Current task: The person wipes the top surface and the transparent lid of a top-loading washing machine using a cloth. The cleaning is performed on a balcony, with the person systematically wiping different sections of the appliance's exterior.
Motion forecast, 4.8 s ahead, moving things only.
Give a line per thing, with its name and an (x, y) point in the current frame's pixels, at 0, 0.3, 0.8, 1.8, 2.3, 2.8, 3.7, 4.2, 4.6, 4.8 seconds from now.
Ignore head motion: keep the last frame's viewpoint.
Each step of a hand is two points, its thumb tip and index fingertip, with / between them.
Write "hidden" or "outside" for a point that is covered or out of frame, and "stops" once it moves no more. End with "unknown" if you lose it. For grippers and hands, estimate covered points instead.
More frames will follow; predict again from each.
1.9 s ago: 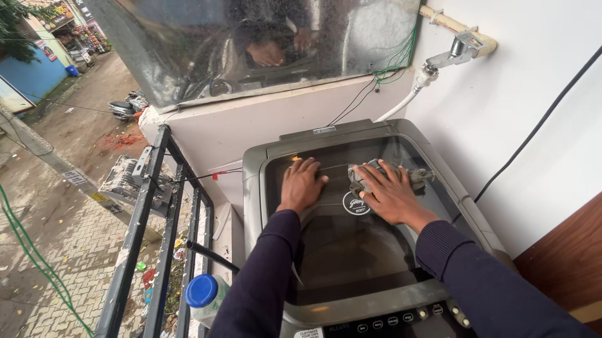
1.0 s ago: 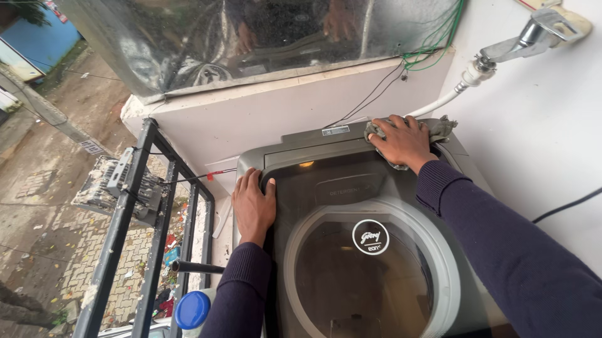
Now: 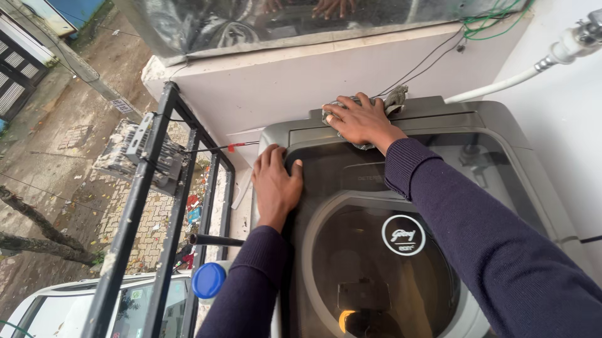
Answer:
grey cleaning cloth: (363, 113) (338, 117) (308, 126) (401, 129) (489, 132) (507, 125) (447, 158) (358, 159) (317, 160) (309, 163)
left hand: (298, 164)/(282, 150) (302, 166)/(282, 150) (291, 153)/(265, 140) (295, 162)/(285, 149) (290, 161)/(281, 148) (290, 159)/(281, 149) (291, 162)/(281, 149) (286, 159)/(282, 152) (276, 215)/(267, 202) (267, 218)/(253, 203)
right hand: (328, 121)/(325, 108) (304, 127)/(304, 114) (278, 137)/(276, 123) (357, 132)/(362, 116) (452, 111)/(466, 99) (492, 113)/(515, 105) (409, 155)/(418, 127) (323, 167)/(326, 137) (282, 168)/(282, 145) (272, 176)/(273, 157)

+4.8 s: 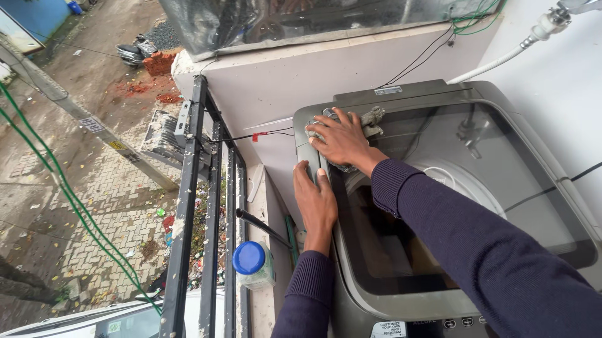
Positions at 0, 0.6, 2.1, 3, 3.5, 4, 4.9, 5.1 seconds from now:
grey cleaning cloth: (344, 131) (333, 149) (475, 142) (511, 133) (501, 126) (515, 142) (397, 154) (377, 165)
left hand: (321, 171)/(304, 161) (317, 163)/(296, 155) (344, 177)/(323, 154) (352, 169)/(326, 149) (348, 166)/(328, 152) (345, 164)/(327, 151) (338, 155)/(324, 149) (328, 153)/(316, 148)
right hand: (312, 142)/(309, 129) (305, 174)/(298, 163) (441, 142)/(447, 120) (494, 113)/(499, 100) (495, 110)/(499, 98) (506, 130)/(516, 113) (366, 164)/(366, 138) (345, 178)/(343, 151)

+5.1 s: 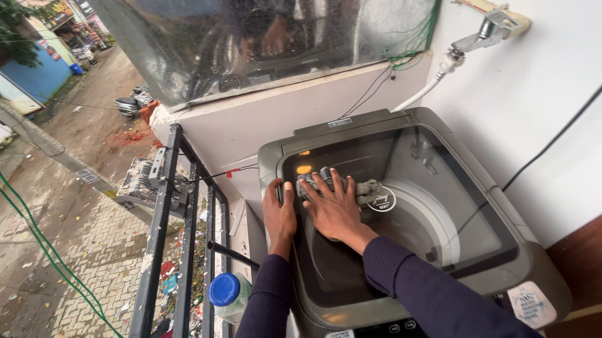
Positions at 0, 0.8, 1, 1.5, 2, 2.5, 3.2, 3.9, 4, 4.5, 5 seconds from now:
grey cleaning cloth: (334, 190) (312, 219) (308, 207) (298, 174) (299, 188) (319, 238) (350, 174) (365, 157) (367, 163) (396, 204) (419, 154)
left hand: (287, 183)/(280, 180) (284, 245)/(273, 235) (291, 244)/(277, 235) (287, 244)/(277, 237) (279, 245)/(267, 239) (284, 244)/(271, 235) (325, 203)/(306, 193) (327, 203)/(308, 197) (326, 204)/(308, 197) (349, 196)/(331, 185) (373, 184)/(351, 173)
right hand: (306, 204)/(303, 180) (286, 243)/(279, 224) (282, 227)/(276, 209) (270, 192)/(267, 178) (273, 211)/(266, 200) (303, 276)/(294, 260) (323, 189)/(317, 173) (336, 171)/(333, 152) (338, 179)/(334, 160) (371, 230)/(361, 209) (391, 162)/(385, 146)

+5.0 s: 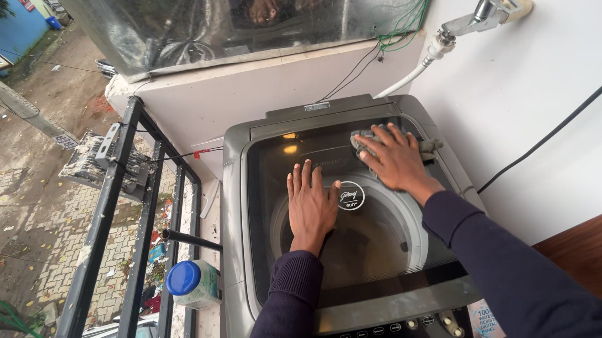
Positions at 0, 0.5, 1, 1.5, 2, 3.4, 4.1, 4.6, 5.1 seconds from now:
grey cleaning cloth: (393, 148) (400, 127) (421, 137) (439, 172) (468, 212) (338, 194) (283, 227) (313, 243) (423, 246)
left hand: (338, 182)/(317, 167) (334, 182)/(315, 170) (333, 181)/(313, 170) (332, 183)/(312, 170) (299, 219)/(282, 195) (264, 222)/(251, 210) (227, 223)/(227, 212) (256, 229)/(253, 221) (268, 247)/(252, 224)
right hand: (362, 156)/(358, 138) (371, 132)/(369, 114) (407, 130)/(413, 113) (428, 167)/(432, 146) (452, 226)/(448, 196) (313, 220)/(303, 194) (246, 266)/(238, 236) (280, 274)/(277, 233) (378, 232)/(381, 204)

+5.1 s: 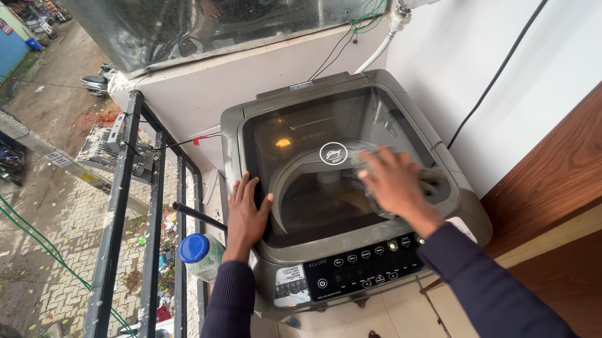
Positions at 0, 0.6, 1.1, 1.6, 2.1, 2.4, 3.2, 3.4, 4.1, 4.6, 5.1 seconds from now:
grey cleaning cloth: (400, 182) (396, 177) (325, 191) (398, 184) (347, 197) (305, 200) (294, 221) (295, 203) (292, 216) (350, 206) (333, 222)
left hand: (271, 195)/(255, 179) (269, 198)/(257, 190) (267, 200)/(257, 189) (264, 208)/(255, 196) (260, 209)/(256, 198) (254, 212)/(250, 200) (233, 210)/(236, 200) (233, 211)/(236, 201) (232, 210)/(236, 202) (242, 214)/(238, 204) (243, 216)/(244, 208)
right hand: (362, 175)/(363, 153) (360, 184)/(367, 156) (307, 210)/(296, 189) (367, 198)/(366, 169) (319, 217)/(313, 184) (284, 216)/(273, 192) (276, 247)/(260, 237) (273, 219)/(262, 203) (266, 233)/(255, 218) (318, 213)/(319, 201) (307, 242)/(307, 226)

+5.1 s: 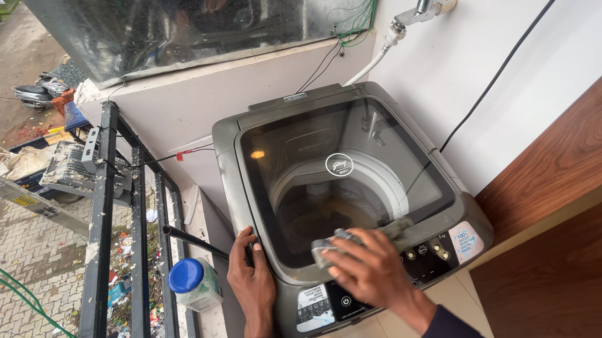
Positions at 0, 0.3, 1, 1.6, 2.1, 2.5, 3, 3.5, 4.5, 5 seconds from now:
grey cleaning cloth: (356, 245) (418, 221) (425, 221) (463, 200) (467, 239) (412, 279) (369, 296) (337, 309) (286, 284) (272, 241)
left hand: (254, 246)/(255, 236) (259, 245)/(257, 236) (342, 240)/(332, 231) (341, 239)/(333, 234) (296, 270)/(279, 262) (284, 277)/(257, 273) (282, 280)/(269, 274) (245, 310)/(251, 295) (221, 308)/(225, 281) (231, 263)/(227, 249)
right hand: (331, 269)/(327, 251) (389, 226)/(386, 220) (399, 235)/(395, 224) (459, 200)/(455, 188) (452, 243)/(466, 223) (386, 301)/(381, 278) (336, 328)/(325, 304) outside/(301, 335) (262, 321)/(243, 300) (251, 273)/(239, 261)

